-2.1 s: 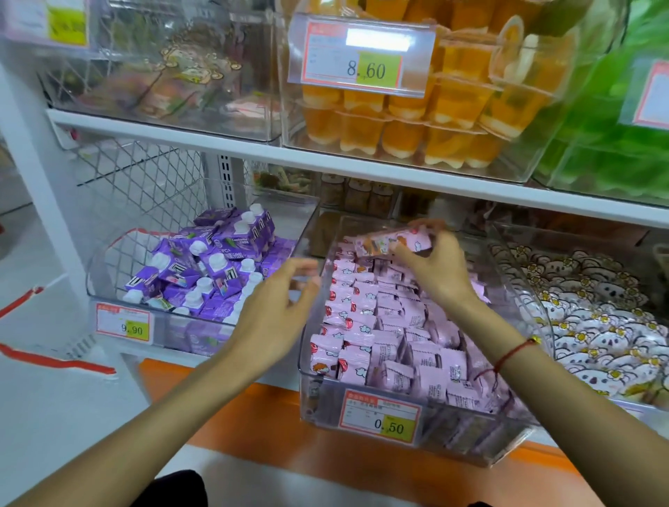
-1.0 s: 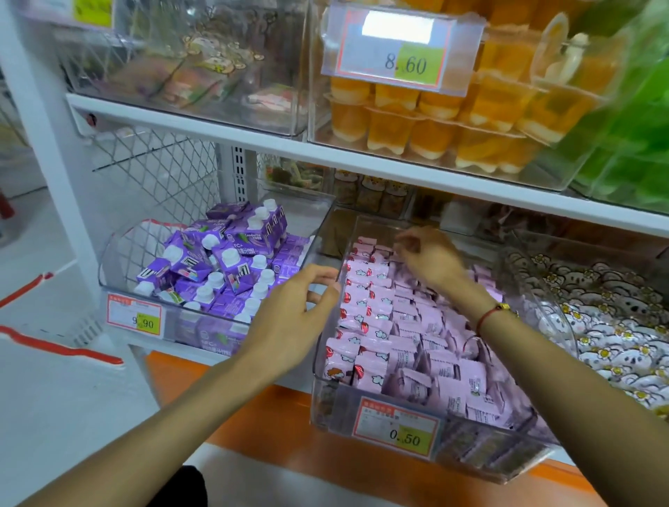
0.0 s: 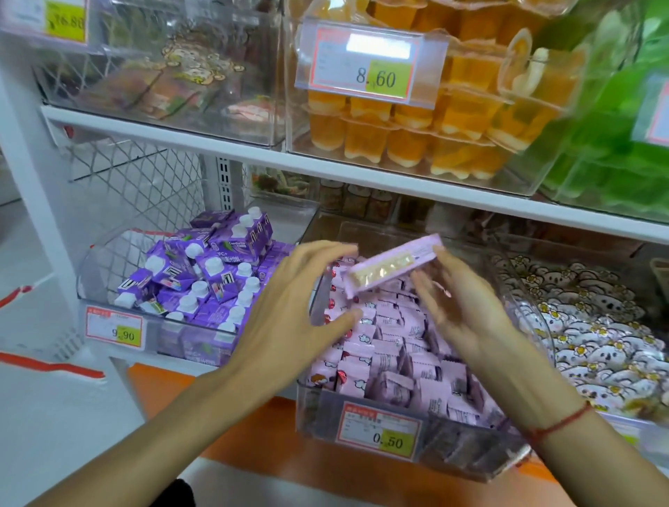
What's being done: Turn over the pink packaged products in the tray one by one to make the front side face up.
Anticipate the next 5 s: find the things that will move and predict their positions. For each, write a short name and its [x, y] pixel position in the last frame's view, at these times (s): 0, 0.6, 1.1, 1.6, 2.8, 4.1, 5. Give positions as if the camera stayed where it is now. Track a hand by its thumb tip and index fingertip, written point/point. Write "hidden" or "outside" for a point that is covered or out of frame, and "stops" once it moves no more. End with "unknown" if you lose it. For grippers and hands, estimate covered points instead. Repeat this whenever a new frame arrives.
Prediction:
pink snack packet: [393, 264] [368, 292] [408, 256] [373, 238] [366, 260] hidden hidden
pink snack packet: [393, 389] [393, 389] [393, 389] [393, 389] [393, 389] [420, 355] [414, 365]
left hand: [361, 307]/[360, 250] [327, 240]/[353, 280] [343, 290]/[334, 250] [327, 304]/[330, 278] [327, 304]/[330, 280] [373, 361]/[395, 303] [394, 327]/[405, 328]
right hand: [431, 248]/[421, 249] [367, 297]/[363, 273] [401, 272]/[414, 245] [364, 250]/[373, 232] [363, 260]/[353, 256] [460, 303]/[449, 306] [394, 347]/[398, 317]

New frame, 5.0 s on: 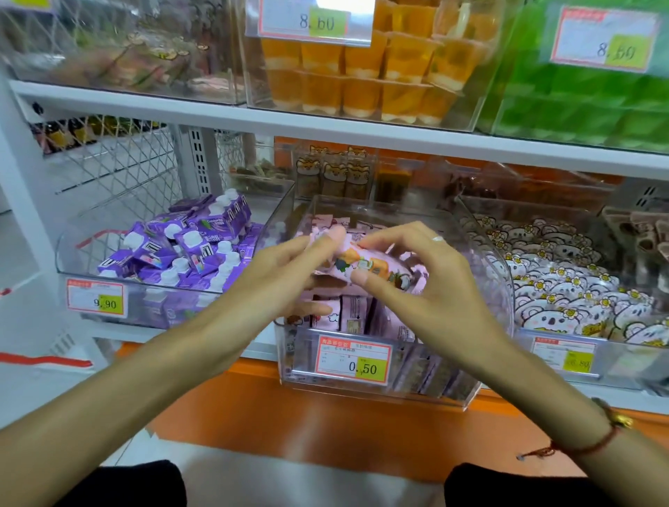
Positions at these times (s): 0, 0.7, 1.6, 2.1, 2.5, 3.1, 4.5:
pink snack packet: [366, 264] [361, 288] [356, 321] stops
pink snack packet: hidden hidden hidden hidden [391, 235] [333, 236] [363, 286]
left hand: [347, 236]/[362, 248] [362, 289]/[367, 236] [357, 327]/[365, 317] [352, 315]/[350, 321] [342, 299]/[360, 297] [333, 242]/[326, 243] [360, 335]/[362, 308]
right hand: [355, 267]/[357, 242] [351, 302]/[379, 255] [347, 301]/[344, 283] [344, 311]/[347, 287] [416, 208]/[419, 193] [390, 215]/[372, 217] [351, 300]/[365, 273]

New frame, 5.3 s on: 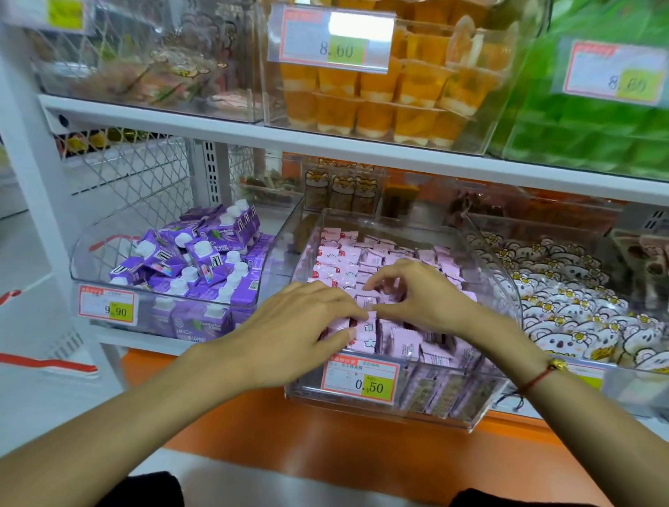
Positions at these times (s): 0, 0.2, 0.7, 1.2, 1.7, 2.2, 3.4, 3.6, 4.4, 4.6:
pink snack packet: hidden [369, 300] [412, 248] [377, 259] [368, 269] [339, 251] [361, 311] [369, 317] hidden hidden
pink snack packet: hidden hidden hidden hidden hidden hidden hidden hidden [377, 268] [403, 247]
left hand: [361, 328]/[375, 311] [361, 328]/[375, 310] [355, 312]/[373, 299] [372, 288]/[383, 250] [351, 237]/[367, 252] [340, 246]/[341, 224] [370, 307]/[372, 292] [370, 313]/[371, 297] [374, 309]/[373, 287] [366, 297]/[372, 287]
right hand: [363, 307]/[363, 288] [363, 307]/[366, 290] [432, 227]/[436, 218] [418, 236]/[394, 244] [363, 285]/[361, 250] [362, 317]/[365, 292] [365, 315]/[354, 313] [391, 277]/[379, 282] [376, 260]/[382, 250] [429, 223]/[435, 216]

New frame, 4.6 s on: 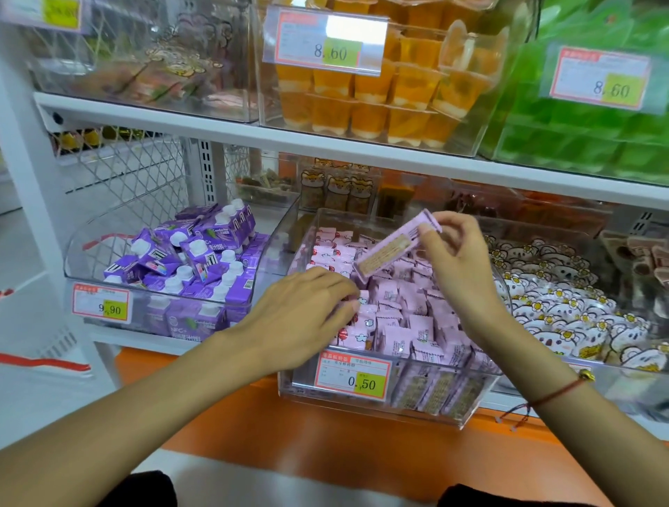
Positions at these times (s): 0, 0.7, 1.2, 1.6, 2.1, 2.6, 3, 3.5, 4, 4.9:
pink snack packet: [396, 246] [349, 248] [436, 244] [425, 251] [376, 258] [356, 285] hidden hidden hidden hidden
pink snack packet: hidden hidden hidden hidden hidden hidden hidden [365, 265] [405, 239] [362, 252]
left hand: [359, 295]/[366, 285] [345, 244]/[348, 245] [376, 300]/[371, 267] [374, 317]/[371, 271] [362, 308]/[363, 287] [334, 279]/[356, 272] [365, 300]/[361, 286] [361, 295]/[362, 286] [337, 266]/[363, 242] [363, 244]/[367, 239]
right hand: [422, 222]/[427, 216] [377, 247]/[371, 212] [404, 242]/[423, 245] [418, 239]/[412, 246] [364, 272]/[376, 229] [362, 283]/[357, 277] [382, 262]/[373, 259] [357, 273]/[358, 255] [431, 230]/[436, 227] [358, 279]/[362, 246]

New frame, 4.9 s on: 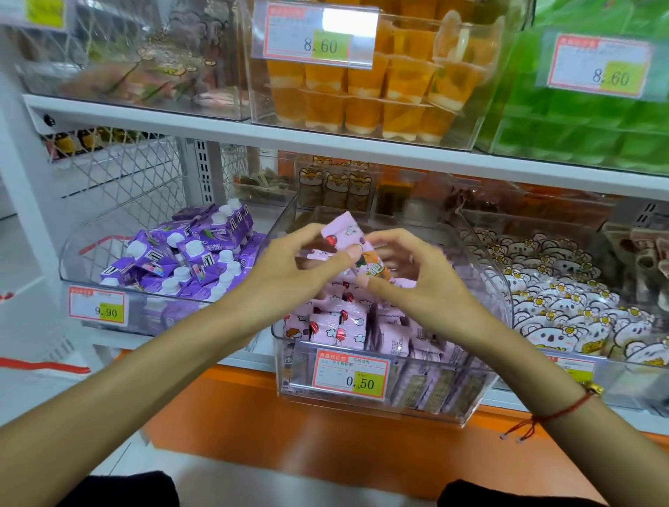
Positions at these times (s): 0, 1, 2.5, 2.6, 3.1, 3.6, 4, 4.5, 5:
pink snack packet: [358, 250] [359, 280] hidden hidden hidden hidden hidden hidden hidden
pink snack packet: hidden hidden [340, 229] [326, 233] [339, 227] [357, 228] [425, 236] [381, 246] [358, 273]
left hand: [357, 242]/[362, 237] [286, 269]/[293, 258] [306, 202]/[323, 207] [286, 210]/[303, 213] [291, 195]/[310, 202] [328, 207]/[325, 218] [359, 254]/[371, 240] [352, 263]/[367, 260] [291, 264]/[294, 245]
right hand: [354, 278]/[357, 244] [350, 268]/[351, 271] [380, 267]/[367, 266] [395, 235]/[383, 238] [344, 249]/[332, 253] [378, 218]/[361, 216] [430, 234]/[443, 238] [381, 252]/[385, 233] [358, 270]/[347, 271]

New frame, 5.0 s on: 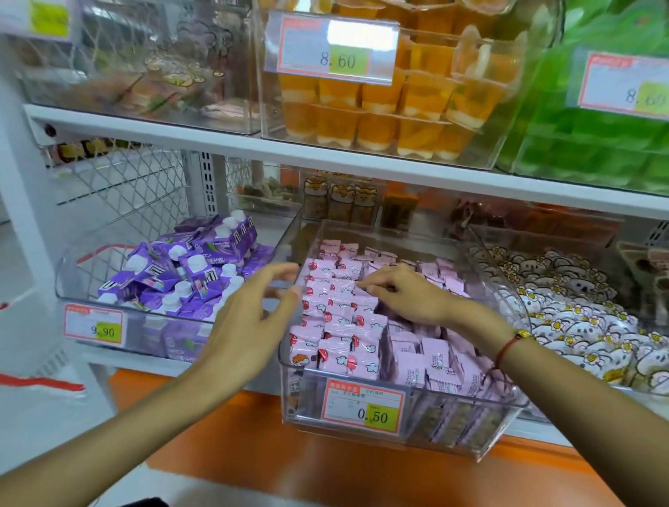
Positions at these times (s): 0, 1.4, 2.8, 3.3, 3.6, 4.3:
pink snack packet: hidden [377, 261] [356, 231] [361, 254] [364, 268] hidden
left hand: [299, 284]/[302, 263] [355, 286]/[367, 247] [355, 227]/[348, 207] [366, 258]/[374, 234] [356, 258]/[370, 258] [366, 233]/[364, 238]
right hand: [366, 287]/[354, 288] [417, 242]/[405, 244] [376, 274]/[367, 263] [377, 284]/[363, 277] [376, 279]/[365, 257] [371, 281]/[362, 271]

